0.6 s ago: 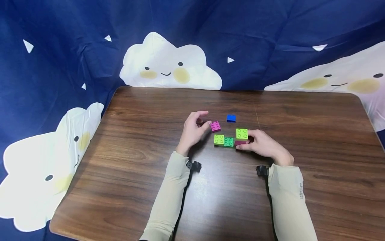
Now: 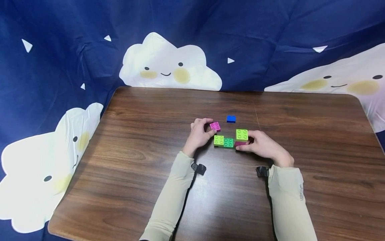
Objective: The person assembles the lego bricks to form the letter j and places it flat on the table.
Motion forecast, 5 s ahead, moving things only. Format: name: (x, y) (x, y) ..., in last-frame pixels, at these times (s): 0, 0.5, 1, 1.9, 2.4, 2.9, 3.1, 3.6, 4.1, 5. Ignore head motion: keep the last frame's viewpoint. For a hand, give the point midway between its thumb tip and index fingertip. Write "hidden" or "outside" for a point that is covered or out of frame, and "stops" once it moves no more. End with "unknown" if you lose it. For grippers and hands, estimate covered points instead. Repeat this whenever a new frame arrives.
pink square lego brick: (215, 127) (215, 127) (214, 126) (212, 120) (212, 116) (217, 115) (218, 116) (227, 118) (230, 120) (242, 131)
left hand: (218, 126) (218, 128) (217, 128) (215, 122) (216, 118) (221, 116) (222, 117) (232, 119) (234, 121) (245, 132)

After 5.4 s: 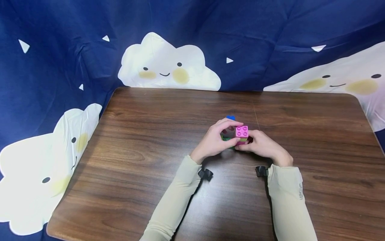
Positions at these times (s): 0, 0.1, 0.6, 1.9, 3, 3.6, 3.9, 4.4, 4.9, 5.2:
left hand: (245, 132) (245, 133) (247, 132) (249, 133) (249, 134) (235, 130) (228, 138) (226, 141) (229, 141) (231, 141)
right hand: (241, 145) (241, 145) (241, 145) (241, 146) (242, 146) (242, 145) (242, 145) (241, 142) (245, 139) (247, 138)

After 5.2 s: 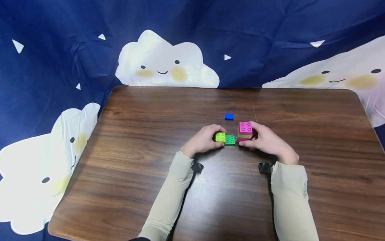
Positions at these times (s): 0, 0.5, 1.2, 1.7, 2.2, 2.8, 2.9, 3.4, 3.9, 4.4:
pink square lego brick: (245, 128) (246, 123) (244, 117) (244, 115) (243, 116) (242, 119) (242, 119) (240, 121) stops

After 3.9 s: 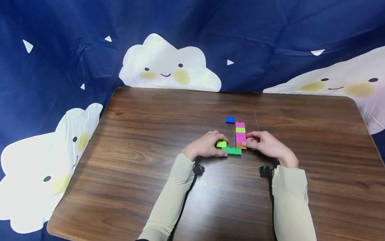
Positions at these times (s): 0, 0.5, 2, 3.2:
right hand: (249, 140) (249, 138) (239, 117) (244, 116)

